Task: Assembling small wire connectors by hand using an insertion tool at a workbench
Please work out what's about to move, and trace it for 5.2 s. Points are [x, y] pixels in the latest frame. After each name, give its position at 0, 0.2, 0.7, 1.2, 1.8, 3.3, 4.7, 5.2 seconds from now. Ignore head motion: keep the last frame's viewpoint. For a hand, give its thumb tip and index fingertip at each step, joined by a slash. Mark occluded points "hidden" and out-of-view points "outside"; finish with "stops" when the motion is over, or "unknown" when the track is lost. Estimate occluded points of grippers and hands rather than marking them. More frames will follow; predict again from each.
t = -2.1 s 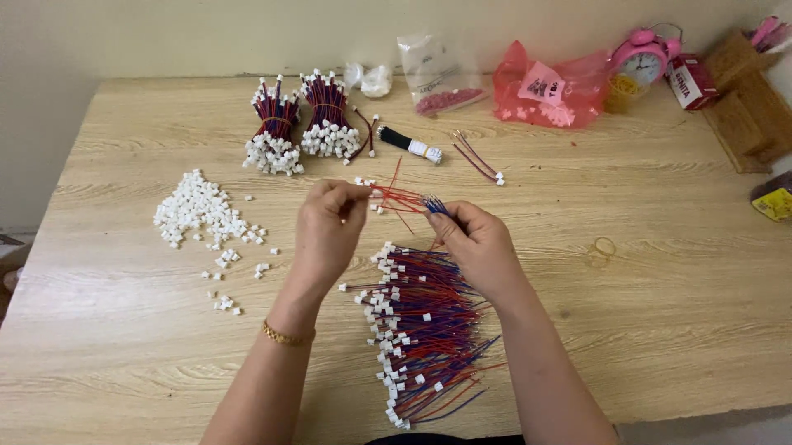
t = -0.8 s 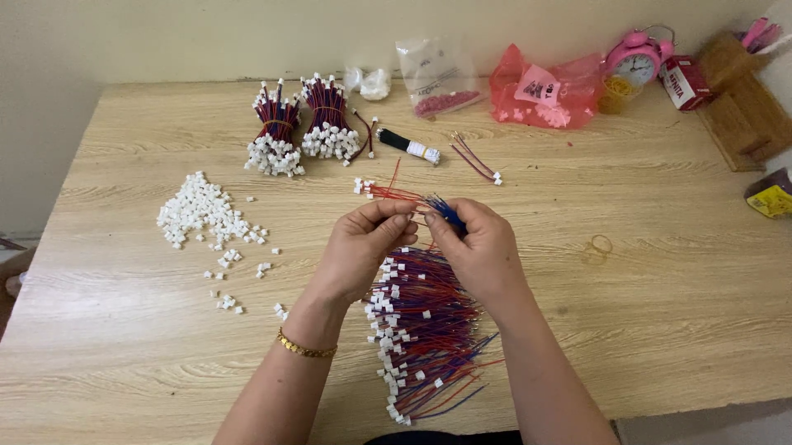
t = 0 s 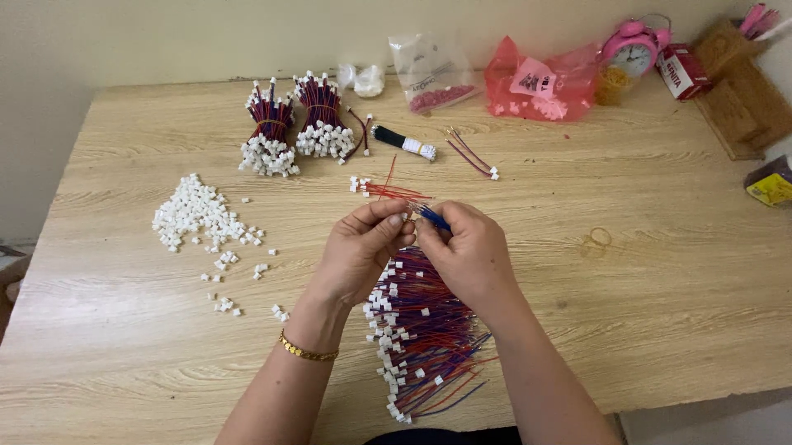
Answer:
bunch of blue wires: [434, 218] [434, 220] [590, 190] [547, 210] [491, 200] [452, 222] [485, 191] [451, 202]
red wire with white connector: [412, 219] [413, 220] hidden hidden [453, 205] [423, 219] hidden hidden
left hand: [399, 219]/[404, 208] [404, 221]/[408, 210] [410, 246]/[411, 240] [488, 255]/[487, 254] [460, 202]/[462, 191] [408, 223]/[413, 212] [362, 213]/[360, 203] [362, 192]/[361, 186]
right hand: [420, 218]/[425, 227] [414, 220]/[419, 227] [575, 193]/[556, 198] [530, 207]/[528, 210] [478, 201]/[471, 205] [442, 224]/[444, 225] [483, 198]/[470, 205] [450, 208]/[442, 216]

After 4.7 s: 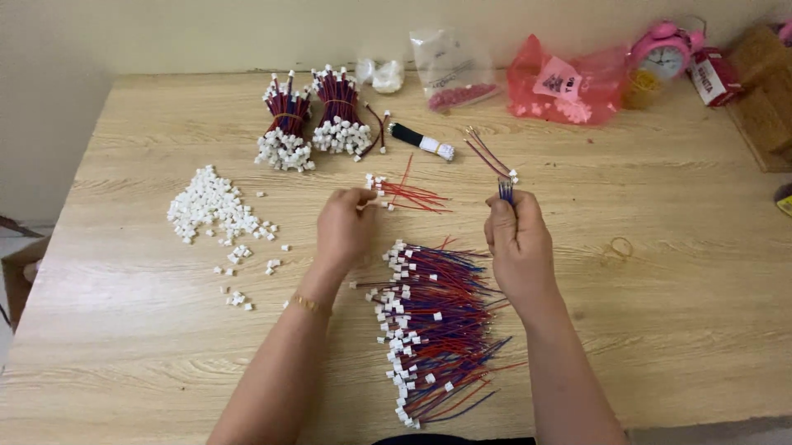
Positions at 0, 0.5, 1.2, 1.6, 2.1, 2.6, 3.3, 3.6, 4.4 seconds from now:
bunch of blue wires: [506, 194] [470, 204] [464, 206] [449, 219] [471, 227] [464, 230] [458, 229] stops
red wire with white connector: hidden [406, 194] [409, 188] [426, 215] [431, 226] [430, 227] [427, 226] [427, 228] [424, 251]
left hand: [375, 210]/[374, 200] [375, 189]/[375, 183] [371, 194]/[373, 187] [416, 219]/[422, 204] [417, 223]/[425, 213] [415, 226]/[415, 205] [412, 226]/[411, 210] [414, 228]/[411, 213] [401, 254]/[398, 239]
right hand: [503, 201]/[489, 207] [468, 210]/[460, 217] [463, 213]/[455, 221] [443, 223]/[437, 229] [449, 227]/[447, 232] [443, 234]/[447, 240] [442, 235]/[449, 240] [441, 233]/[447, 239] [445, 234]/[441, 251]

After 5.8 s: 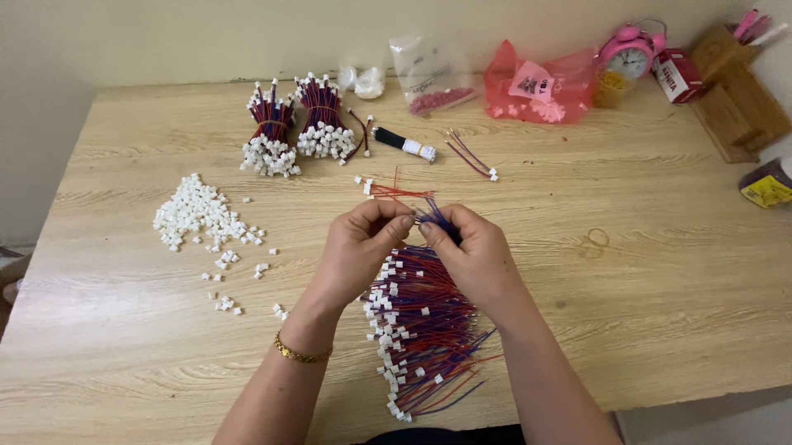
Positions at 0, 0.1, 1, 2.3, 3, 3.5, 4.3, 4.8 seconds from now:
bunch of blue wires: [439, 220] [443, 221] [436, 228] [478, 190] [448, 204] [450, 216] [455, 218] [445, 221]
red wire with white connector: [417, 220] [418, 221] [409, 225] [416, 250] hidden hidden hidden hidden
red wire with white connector: hidden hidden hidden [403, 214] [404, 214] [395, 195] [420, 223] [415, 228]
left hand: [412, 218]/[412, 213] [409, 218]/[411, 213] [397, 227]/[403, 211] [380, 246]/[380, 238] [373, 213]/[377, 208] [356, 201]/[362, 191] [404, 223]/[411, 214] [400, 227]/[402, 221]
right hand: [425, 222]/[421, 225] [426, 225]/[424, 226] [422, 230]/[424, 238] [466, 197]/[453, 206] [445, 213]/[443, 222] [431, 216]/[431, 215] [437, 219]/[437, 224] [426, 227]/[430, 228]

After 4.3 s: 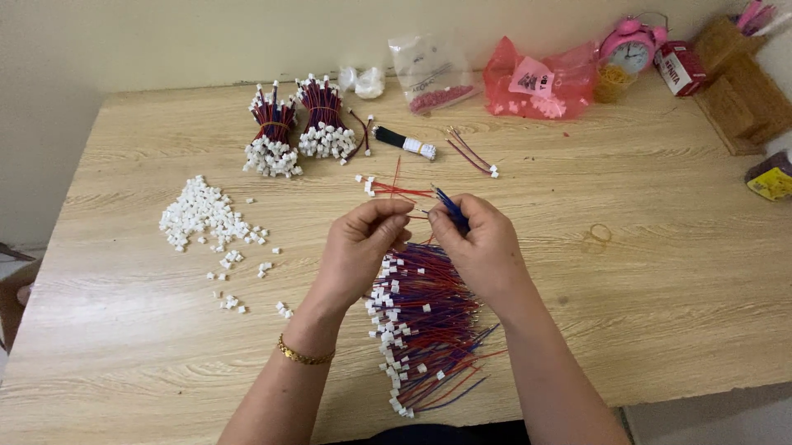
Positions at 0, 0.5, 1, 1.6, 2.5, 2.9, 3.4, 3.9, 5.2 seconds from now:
bunch of blue wires: [453, 211] [444, 214] [437, 220] [437, 217] [422, 224] [488, 173] [431, 205] [422, 216] [433, 219]
red wire with white connector: [418, 216] [414, 221] [411, 226] [411, 225] [409, 230] hidden hidden hidden hidden
red wire with white connector: [396, 177] [396, 177] [396, 177] [396, 177] [396, 177] [396, 177] [399, 178] [406, 205] [405, 214]
left hand: [403, 217]/[411, 209] [400, 221]/[401, 215] [398, 223]/[404, 212] [397, 228]/[405, 218] [400, 234]/[405, 226] [397, 230]/[389, 226] [378, 212]/[375, 207] [412, 223]/[413, 219] [399, 219]/[408, 212]
right hand: [435, 212]/[436, 217] [425, 221]/[429, 221] [422, 224]/[428, 226] [423, 222]/[429, 222] [414, 230]/[421, 234] [478, 180]/[463, 186] [433, 214]/[429, 215] [424, 219]/[419, 228] [421, 224]/[423, 225]

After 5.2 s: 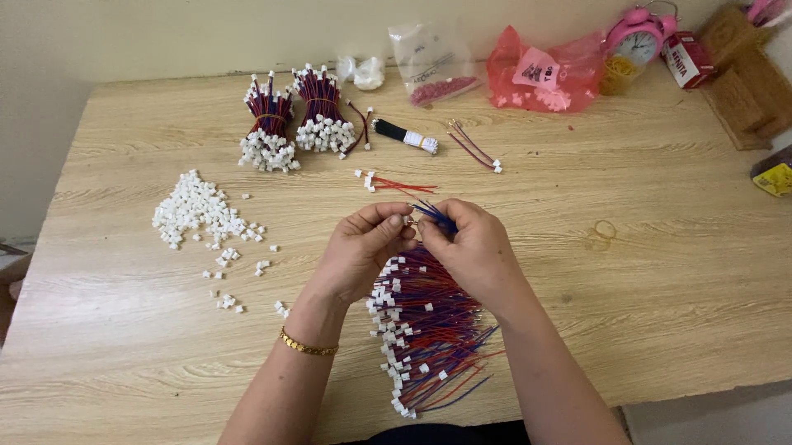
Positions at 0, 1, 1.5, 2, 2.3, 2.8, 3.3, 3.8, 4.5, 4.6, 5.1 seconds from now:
bunch of blue wires: [436, 218] [427, 222] [423, 222] [449, 178] [442, 192] [447, 202] [445, 218] [439, 219] [436, 218] stops
red wire with white connector: [391, 183] [391, 183] [391, 183] [391, 183] [397, 179] [392, 187] [416, 220] [414, 222] stops
left hand: [400, 218]/[409, 210] [403, 222]/[408, 217] [404, 225]/[408, 218] [362, 182]/[362, 170] [364, 178]/[364, 177] [359, 189]/[360, 179] [394, 215]/[404, 206] [394, 214]/[404, 207] [397, 215]/[405, 208] [393, 215]/[403, 208] [390, 218]/[400, 209]
right hand: [424, 223]/[426, 224] [416, 228]/[420, 230] [411, 229]/[419, 231] [449, 182]/[439, 197] [435, 197]/[431, 208] [426, 209]/[427, 207] [427, 216]/[428, 217] [422, 221]/[427, 226] [421, 220]/[428, 224] [420, 220]/[429, 225] [417, 220]/[424, 230]

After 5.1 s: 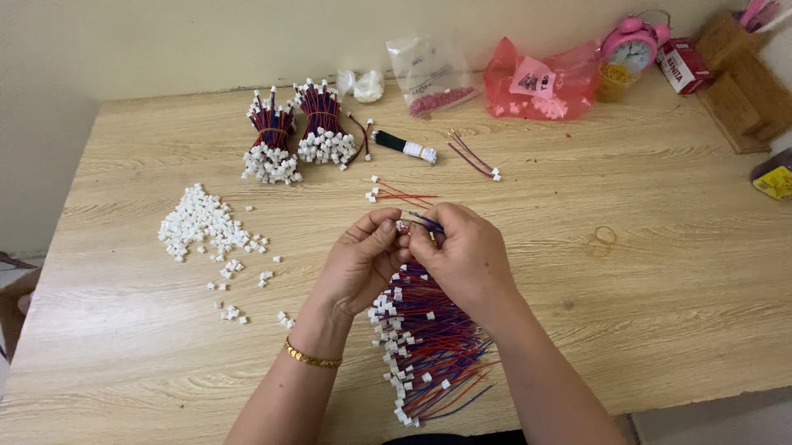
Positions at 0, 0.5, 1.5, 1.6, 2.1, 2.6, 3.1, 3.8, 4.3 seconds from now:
bunch of blue wires: [429, 224] [431, 224] [463, 180] [449, 189] [433, 192] [427, 206] [450, 212] [443, 217] [439, 216]
red wire with white connector: [406, 226] [407, 225] [422, 236] [422, 236] hidden hidden hidden hidden hidden
red wire with white connector: [401, 190] [401, 190] [401, 190] [401, 190] [401, 176] [415, 203] [422, 207] [421, 219] [421, 218]
left hand: [389, 223]/[399, 214] [392, 225]/[397, 215] [374, 207]/[372, 202] [373, 183]/[372, 177] [374, 172]/[375, 164] [409, 207]/[415, 199] [405, 217]/[413, 206] stops
right hand: [415, 225]/[422, 234] [416, 225]/[425, 232] [461, 188]/[454, 196] [451, 194]/[443, 206] [436, 197]/[432, 201] [426, 214]/[424, 214] [434, 215]/[436, 213] [429, 223]/[429, 223] [429, 223]/[433, 223]

